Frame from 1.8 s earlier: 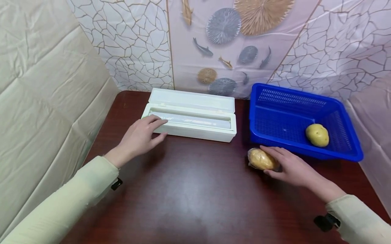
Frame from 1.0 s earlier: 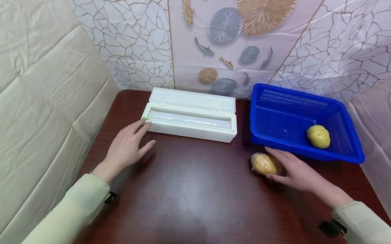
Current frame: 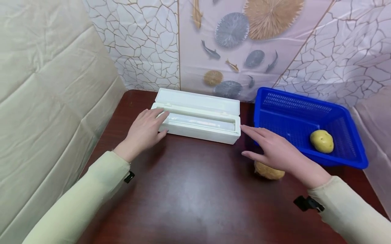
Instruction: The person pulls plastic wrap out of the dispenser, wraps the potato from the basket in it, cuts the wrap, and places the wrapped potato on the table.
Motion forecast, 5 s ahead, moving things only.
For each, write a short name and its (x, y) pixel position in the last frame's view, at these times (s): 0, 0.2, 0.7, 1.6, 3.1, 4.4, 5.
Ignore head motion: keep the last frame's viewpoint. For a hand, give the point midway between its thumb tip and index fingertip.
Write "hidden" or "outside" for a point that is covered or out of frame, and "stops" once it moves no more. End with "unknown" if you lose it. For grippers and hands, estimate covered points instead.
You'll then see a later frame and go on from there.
clear plastic wrap sheet: hidden hidden hidden (193, 123) (197, 117) (197, 101) (198, 91)
left hand: (171, 121) (173, 118) (172, 119) (169, 124) (169, 108) (168, 81) (168, 63)
right hand: (246, 140) (236, 134) (223, 129) (224, 134) (227, 114) (241, 89) (247, 70)

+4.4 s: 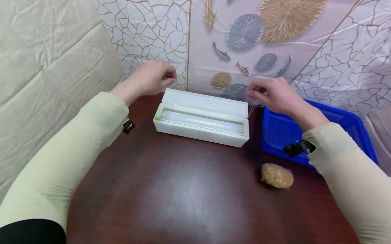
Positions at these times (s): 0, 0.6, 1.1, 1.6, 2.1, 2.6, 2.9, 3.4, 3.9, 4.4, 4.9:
clear plastic wrap sheet: (206, 104) (208, 94) (210, 90) (209, 99) (205, 135) (199, 158) (197, 163) stops
left hand: (177, 83) (178, 64) (176, 51) (167, 69) (167, 127) (161, 169) (158, 179) (160, 178) (160, 179) (164, 171) (170, 170)
right hand: (253, 93) (261, 74) (269, 62) (271, 85) (261, 143) (243, 183) (232, 195) (226, 198) (224, 193) (224, 192) (225, 188)

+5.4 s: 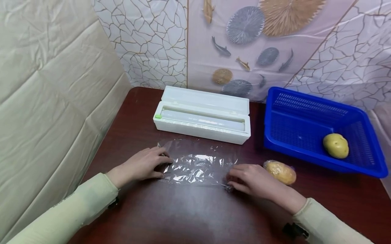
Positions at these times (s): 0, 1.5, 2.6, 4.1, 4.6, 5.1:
clear plastic wrap sheet: (198, 160) (190, 157) (198, 160) stops
left hand: (173, 169) (173, 171) (175, 169) (189, 176) stops
right hand: (232, 181) (213, 152) (225, 193) (225, 191) (228, 194) (251, 161)

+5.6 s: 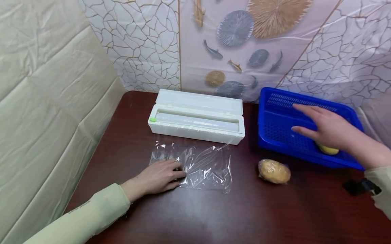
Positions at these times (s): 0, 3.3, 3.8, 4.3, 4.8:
yellow potato: (328, 148) (323, 132) (309, 107) (256, 109) (197, 139)
right hand: (295, 119) (322, 130) (308, 107) (257, 110) (198, 138)

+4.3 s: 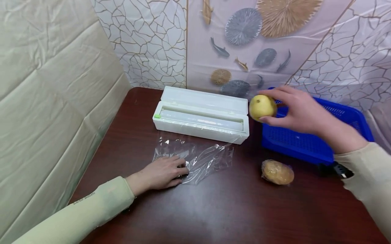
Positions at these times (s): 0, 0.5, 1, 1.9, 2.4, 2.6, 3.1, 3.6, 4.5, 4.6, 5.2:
yellow potato: (263, 108) (202, 137) (195, 150) (194, 154) stops
clear plastic wrap sheet: (195, 158) (195, 158) (195, 158) (195, 158) (195, 158) (195, 158) (199, 162) (200, 161) (200, 153) stops
left hand: (189, 177) (188, 177) (189, 177) (186, 176) (174, 173) (170, 176) (164, 176) (164, 171) (171, 140) stops
right hand: (263, 110) (202, 136) (196, 150) (196, 155) (214, 164) (220, 171) (229, 178) (233, 178) (236, 152) (235, 150) (234, 148)

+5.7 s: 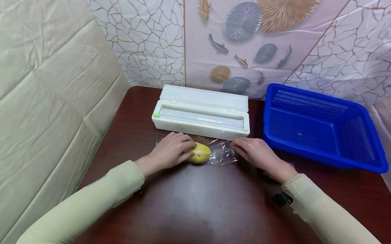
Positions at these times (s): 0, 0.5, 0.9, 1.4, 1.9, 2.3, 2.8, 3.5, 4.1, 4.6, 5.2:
yellow potato: (198, 152) (197, 151) (197, 151) (197, 149) (198, 147) (197, 146) (199, 145) (199, 142) (200, 142) (200, 139) (200, 138)
clear plastic wrap sheet: (201, 151) (201, 150) (198, 150) (198, 148) (199, 146) (198, 145) (199, 144) (199, 142) (201, 142) (202, 140) (201, 138)
left hand: (199, 150) (198, 146) (198, 146) (198, 143) (198, 140) (197, 137) (198, 148) (199, 143) (199, 142) (201, 138) (201, 136)
right hand: (235, 147) (236, 145) (213, 161) (212, 155) (209, 149) (209, 147) (210, 146) (210, 145) (210, 144) (212, 143) (214, 141)

